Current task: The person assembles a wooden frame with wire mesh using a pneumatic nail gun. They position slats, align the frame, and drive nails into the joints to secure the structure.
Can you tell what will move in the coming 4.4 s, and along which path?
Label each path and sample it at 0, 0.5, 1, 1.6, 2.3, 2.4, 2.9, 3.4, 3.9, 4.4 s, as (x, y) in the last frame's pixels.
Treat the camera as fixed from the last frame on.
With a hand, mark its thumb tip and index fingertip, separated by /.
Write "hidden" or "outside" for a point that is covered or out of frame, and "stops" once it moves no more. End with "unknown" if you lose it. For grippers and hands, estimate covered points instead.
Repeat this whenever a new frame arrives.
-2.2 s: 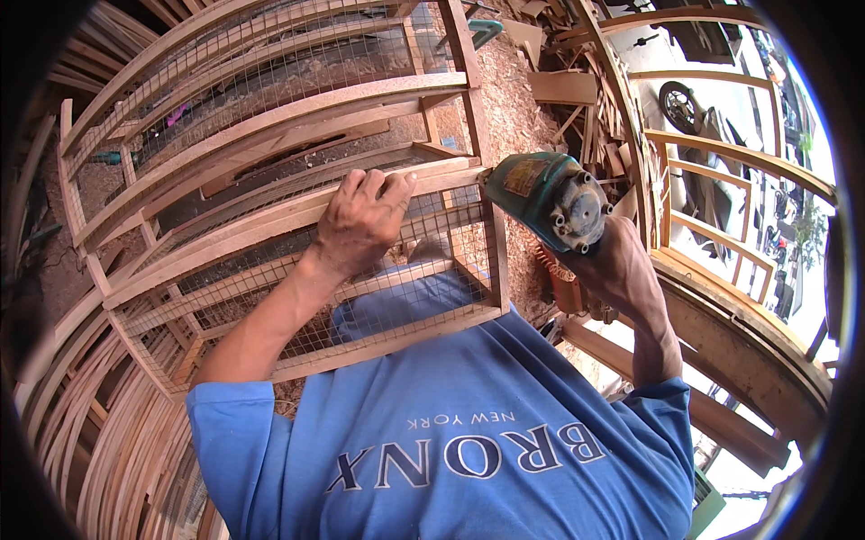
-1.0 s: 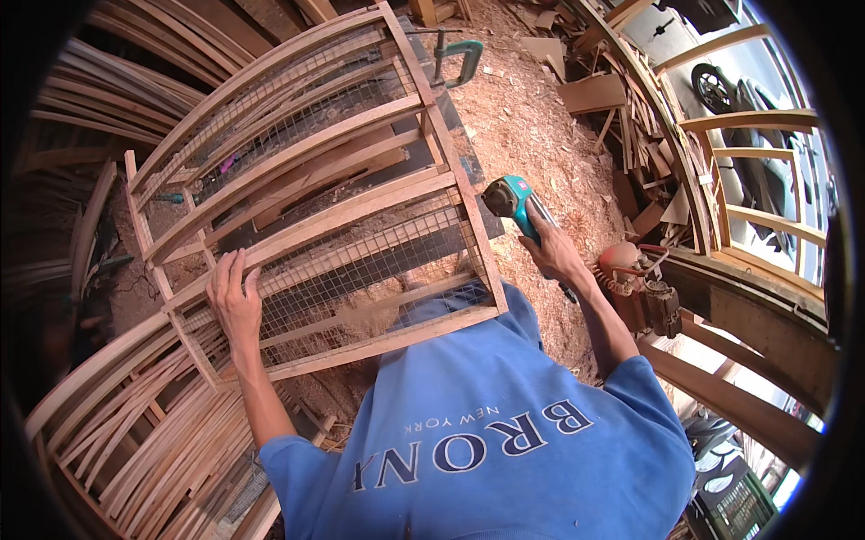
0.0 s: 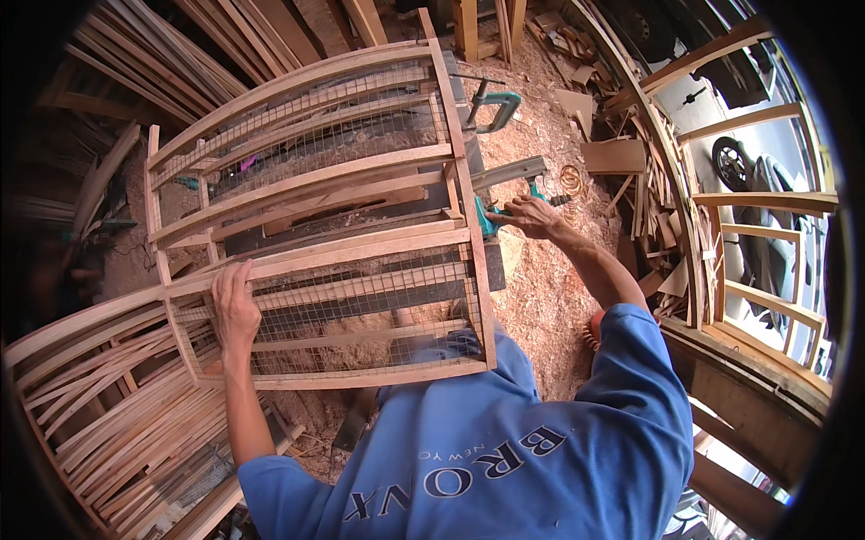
teal pneumatic nail gun: (503, 202) (487, 194) (489, 178) (481, 116) (322, 139) stops
wooden frame with wire mesh: (322, 219) (323, 224) (317, 229) (304, 227) (260, 249) (259, 249) (230, 260) (233, 254) (223, 256) (226, 258)
left hand: (246, 281)/(247, 260) (221, 299)/(218, 271) (218, 303)/(218, 270) (222, 300)/(221, 266) (189, 301)/(181, 281) (187, 301)/(180, 282) (180, 302)/(158, 284) (187, 305)/(166, 287) (183, 304)/(177, 289) (181, 304)/(176, 289)
right hand: (514, 220)/(484, 215) (500, 210)/(472, 203) (504, 195)/(472, 188) (519, 154)/(492, 113) (373, 153)/(331, 121) (375, 153)/(334, 117) (262, 275)/(244, 251) (240, 282)/(235, 269) (255, 292)/(232, 264) (244, 295)/(225, 265)

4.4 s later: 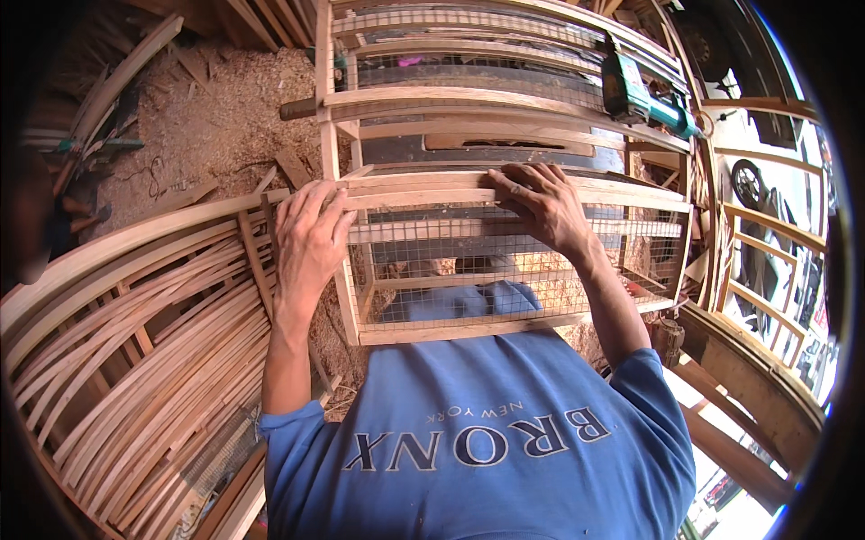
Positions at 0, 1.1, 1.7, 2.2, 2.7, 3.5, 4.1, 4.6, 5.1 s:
wooden frame with wire mesh: (500, 162) (546, 169) (572, 177) (583, 173) (573, 174) (568, 166) (576, 165) (565, 164) (547, 158)
left hand: (347, 216)/(342, 192) (459, 189)/(497, 175) (492, 206)/(501, 185) (555, 245)/(548, 179) (559, 266)/(553, 183) (558, 263)/(579, 208) (563, 229)/(575, 198) (536, 203)/(545, 192) (542, 197)/(547, 189)
right hand: (498, 213)/(488, 170) (613, 265)/(619, 248) (622, 245)/(629, 189) (609, 251)/(617, 193) (614, 254)/(620, 187) (615, 257)/(620, 190) (618, 256)/(620, 195) (624, 258)/(621, 196) (624, 259)/(623, 194)

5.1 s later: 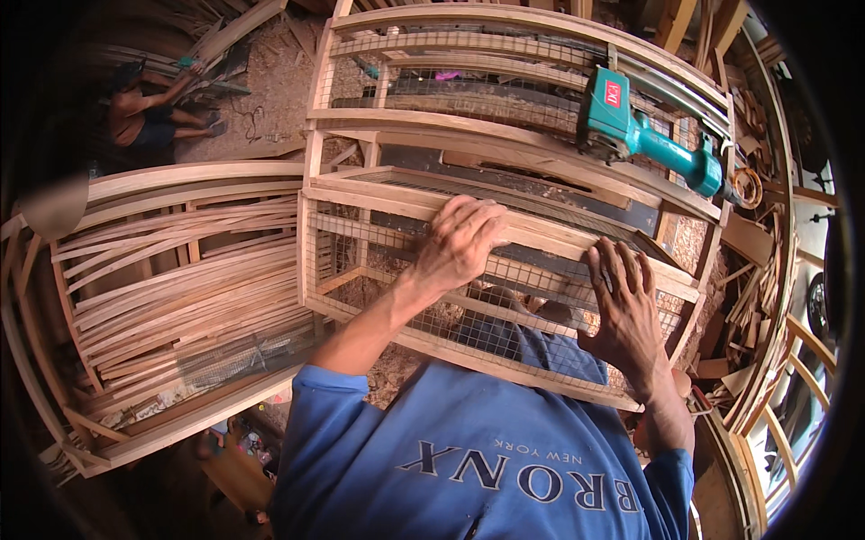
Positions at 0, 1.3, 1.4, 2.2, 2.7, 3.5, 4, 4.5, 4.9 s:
teal pneumatic nail gun: (638, 130) (638, 130) (638, 130) (638, 130) (638, 130) (638, 130) (635, 130) (681, 121) (705, 294)
wooden frame with wire mesh: (507, 189) (534, 196) (533, 198) (501, 195) (529, 212) (536, 205) (534, 197) (533, 195) (525, 198)
left hand: (495, 230)/(500, 223) (521, 300)/(553, 267) (517, 312)/(553, 271) (523, 308)/(557, 271) (520, 301)/(557, 271) (516, 300)/(559, 264) (516, 300)/(562, 264) (519, 301)/(567, 266) (522, 301)/(570, 263)
right hand: (585, 331)/(594, 250) (572, 312)/(590, 252) (571, 313)/(589, 251) (572, 322)/(594, 248) (571, 319)/(590, 249) (580, 316)/(588, 247) (643, 172)/(649, 124) (706, 135)/(698, 107) (702, 331)/(713, 310)

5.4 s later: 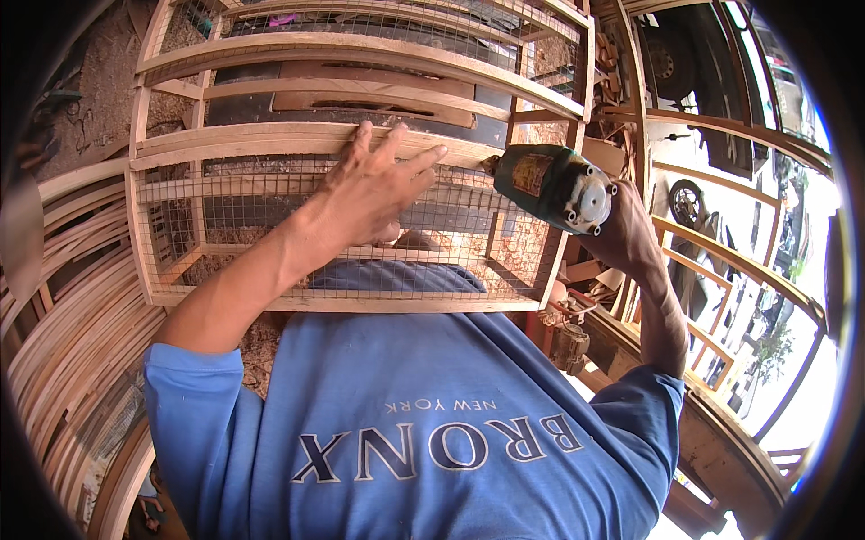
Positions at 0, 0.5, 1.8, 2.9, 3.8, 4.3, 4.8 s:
teal pneumatic nail gun: (557, 189) (557, 194) (596, 218) (526, 405) (485, 408) (491, 399) (517, 357)
wooden frame with wire mesh: (358, 124) (355, 122) (367, 120) (282, 127) (253, 120) (268, 127) (269, 121)
left hand: (385, 222)/(424, 170) (389, 223)/(424, 173) (390, 225)/(420, 170) (193, 183)/(190, 174) (180, 161)/(174, 151) (167, 172)/(179, 157) (219, 224)/(206, 149)
right hand: (570, 217)/(581, 205) (574, 232)/(583, 210) (600, 249)/(609, 236) (503, 427)/(547, 413) (457, 425)/(513, 417) (456, 419)/(523, 402) (497, 393)/(559, 377)

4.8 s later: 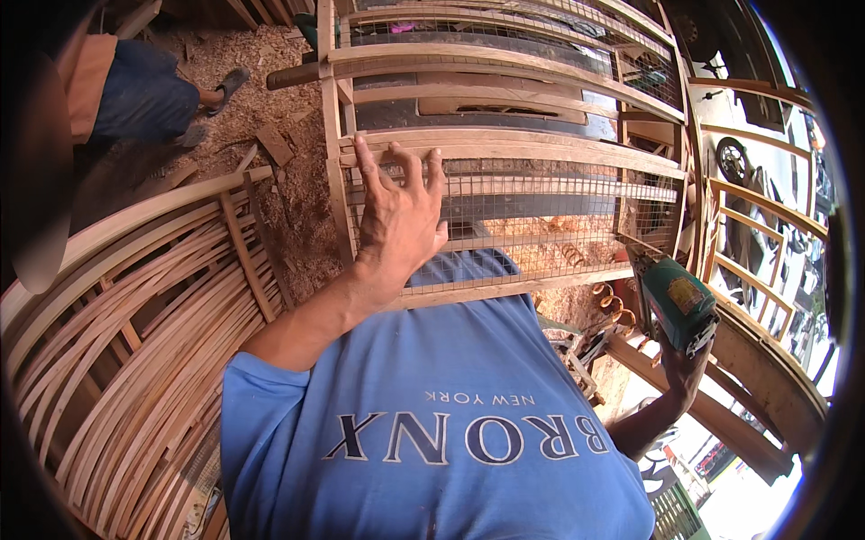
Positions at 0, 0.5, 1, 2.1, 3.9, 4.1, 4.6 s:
teal pneumatic nail gun: (673, 302) (680, 274) (637, 257) (611, 232) (631, 240) (622, 248) (434, 151)
wooden frame with wire mesh: (503, 128) (500, 117) (513, 118) (508, 120) (499, 138) (495, 126) (460, 129)
left hand: (443, 222)/(432, 150) (435, 189)/(432, 151) (440, 223)/(431, 154) (441, 228)/(473, 155) (448, 215)/(472, 151) (449, 212)/(449, 159) (359, 146)/(354, 129)
right hand: (663, 332)/(697, 314) (673, 308)/(704, 286) (644, 303)/(661, 267) (628, 267)/(638, 250) (618, 276)/(638, 256) (608, 281)/(632, 260) (438, 199)/(452, 155)

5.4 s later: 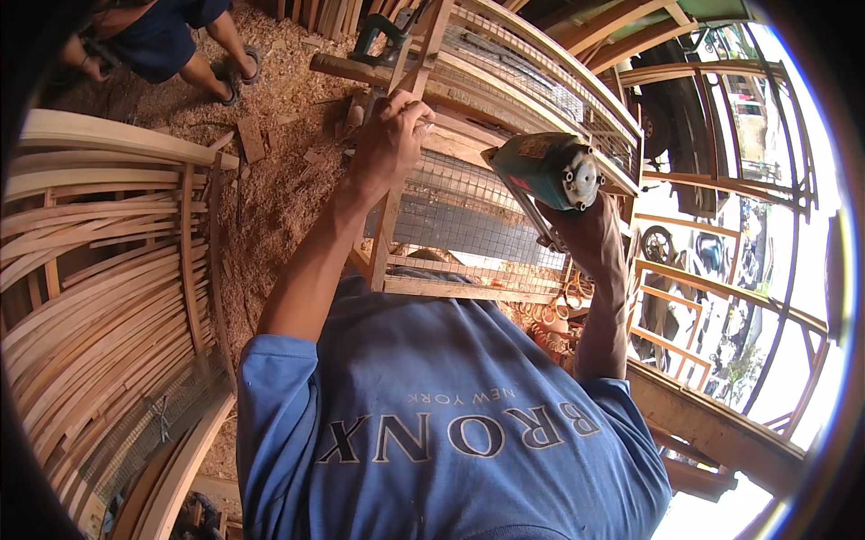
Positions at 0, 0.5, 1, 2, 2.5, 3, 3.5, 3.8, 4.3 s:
teal pneumatic nail gun: (546, 173) (547, 175) (644, 267) (608, 216) (631, 239) (631, 240) (610, 357) (585, 353) (529, 332)
wooden frame with wire mesh: (507, 148) (523, 159) (534, 168) (522, 167) (523, 163) (523, 161) (553, 180) (565, 187) (590, 206)
left hand: (430, 127)/(426, 118) (447, 147)/(440, 141) (476, 143)/(468, 136) (544, 187)/(537, 180) (543, 188)/(533, 178) (543, 188)/(533, 177) (572, 206)/(567, 187) (592, 215)/(578, 192) (594, 221)/(595, 196)
right hand: (536, 194)/(548, 190) (534, 195)/(548, 184) (629, 277)/(635, 271) (602, 239)/(604, 225) (621, 251)/(622, 249) (622, 255)/(621, 249) (607, 355)/(607, 355) (584, 352)/(581, 352) (525, 337)/(525, 339)

